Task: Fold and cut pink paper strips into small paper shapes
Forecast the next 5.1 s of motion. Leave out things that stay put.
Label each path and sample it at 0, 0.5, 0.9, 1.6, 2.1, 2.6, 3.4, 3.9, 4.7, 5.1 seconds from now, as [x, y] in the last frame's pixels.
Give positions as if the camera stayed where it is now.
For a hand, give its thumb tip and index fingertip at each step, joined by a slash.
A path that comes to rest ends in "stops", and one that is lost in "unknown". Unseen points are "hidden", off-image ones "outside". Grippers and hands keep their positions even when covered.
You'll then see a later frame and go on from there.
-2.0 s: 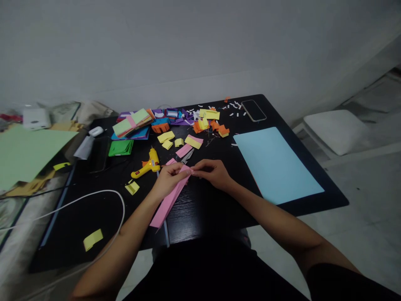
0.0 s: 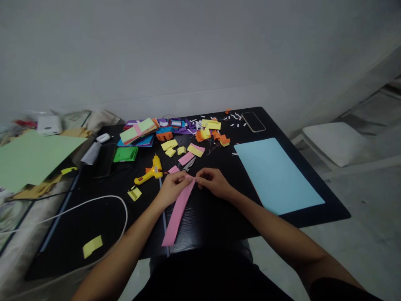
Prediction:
long pink paper strip: [178, 210] [178, 204] [184, 192] [193, 175] [208, 193] [210, 208] [210, 208] [214, 208] stops
left hand: [195, 178]/[193, 183] [197, 179]/[190, 182] [198, 182]/[192, 186] [175, 163]/[173, 169] [196, 177]/[189, 183] [199, 183]/[191, 189] [194, 181]/[195, 175] [194, 182]/[196, 179] stops
right hand: [194, 179]/[197, 181] [197, 174]/[200, 177] [199, 169]/[200, 172] [205, 185]/[196, 187] [193, 184]/[191, 189] [194, 178]/[195, 181] [195, 177]/[195, 180] [195, 179]/[195, 182] stops

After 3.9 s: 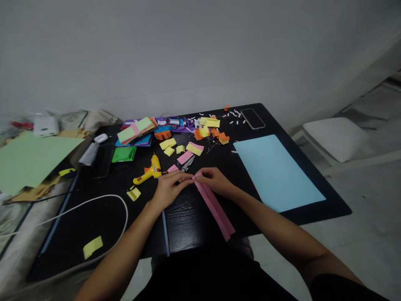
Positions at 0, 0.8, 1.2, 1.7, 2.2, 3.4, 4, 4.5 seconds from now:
long pink paper strip: [214, 207] [217, 205] [217, 206] [215, 207] [212, 203] [206, 193] [211, 192] [211, 193]
left hand: [193, 181]/[195, 178] [192, 182]/[195, 180] [192, 182]/[195, 180] [192, 178]/[190, 182] [189, 176]/[188, 181] [184, 192]/[180, 203] [204, 200]/[213, 196] [206, 202]/[212, 200]
right hand: [194, 178]/[194, 181] [193, 180]/[195, 182] [193, 180]/[194, 182] [192, 180]/[195, 183] [192, 180]/[190, 185] [226, 194]/[229, 195] [223, 192]/[216, 189] [220, 198]/[215, 202]

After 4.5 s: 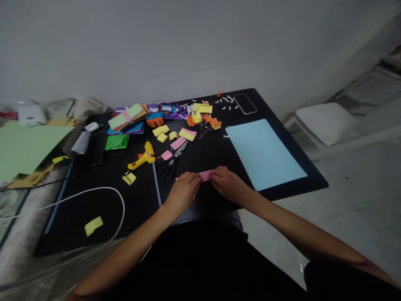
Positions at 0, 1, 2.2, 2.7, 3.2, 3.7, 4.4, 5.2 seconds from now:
left hand: [199, 183]/[204, 181] [201, 183]/[203, 183] [198, 196]/[205, 183] [199, 196]/[205, 182] [199, 196]/[204, 183] [191, 199]/[194, 185] stops
right hand: [212, 179]/[208, 183] [215, 177]/[213, 182] [214, 186]/[210, 177] [229, 180]/[227, 169] [210, 190]/[205, 180] [210, 190]/[201, 179] [218, 183]/[221, 169] [218, 183]/[215, 175]

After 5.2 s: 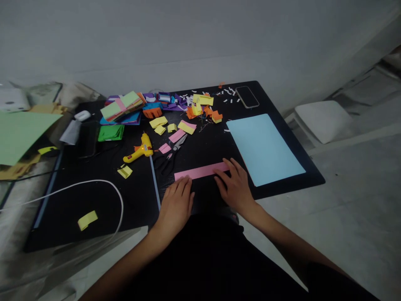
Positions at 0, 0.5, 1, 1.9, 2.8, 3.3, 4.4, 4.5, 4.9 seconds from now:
long pink paper strip: [201, 171] [201, 171] [201, 172] [202, 170] [202, 172] [201, 170] [196, 162] [197, 156] [183, 169]
left hand: [192, 193]/[193, 179] [201, 190]/[199, 173] [189, 192]/[184, 176] [185, 193]/[182, 177] [185, 193]/[182, 178] [200, 189]/[200, 173] [170, 155]/[172, 149] [171, 145]/[172, 139] [189, 154]/[185, 158]
right hand: [217, 178]/[214, 170] [227, 175]/[226, 166] [228, 176]/[226, 166] [191, 173]/[194, 177] [229, 163]/[232, 170] [209, 176]/[202, 173] [210, 170]/[203, 166] [210, 163]/[204, 160] [187, 157]/[188, 152]

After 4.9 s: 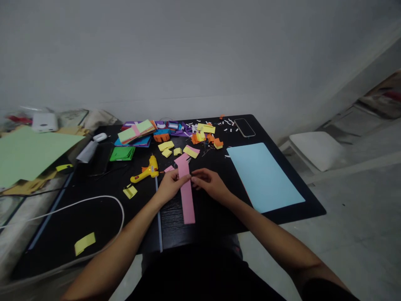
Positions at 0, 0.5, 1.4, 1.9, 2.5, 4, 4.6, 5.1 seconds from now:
long pink paper strip: [186, 191] [186, 200] [176, 198] [176, 201] [175, 201] [175, 202] [176, 203] [179, 205]
left hand: [193, 177]/[188, 181] [187, 171]/[187, 181] [191, 175]/[188, 183] stops

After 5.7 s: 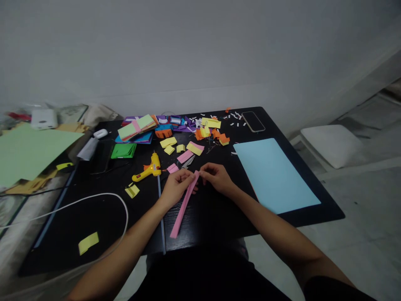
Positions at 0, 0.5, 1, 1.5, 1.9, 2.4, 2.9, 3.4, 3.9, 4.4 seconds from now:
long pink paper strip: [184, 205] [185, 206] [200, 166] [192, 170] [207, 189] [209, 186] [211, 190] [214, 204] [213, 208] [215, 204]
left hand: [198, 175]/[195, 179] [200, 176]/[198, 180] [193, 174]/[188, 177] [170, 157]/[169, 160] [193, 172]/[191, 172] [193, 172]/[192, 175] [195, 175]/[194, 178] [199, 181]/[195, 185] [200, 180]/[195, 186] [196, 178]/[197, 174]
right hand: [198, 173]/[201, 174] [196, 173]/[198, 176] [220, 148]/[219, 154] [210, 174]/[204, 173] [195, 175]/[191, 181] [195, 175]/[195, 182] [195, 180]/[195, 183] [196, 177]/[196, 179] [195, 178]/[196, 180] [197, 175]/[197, 179]

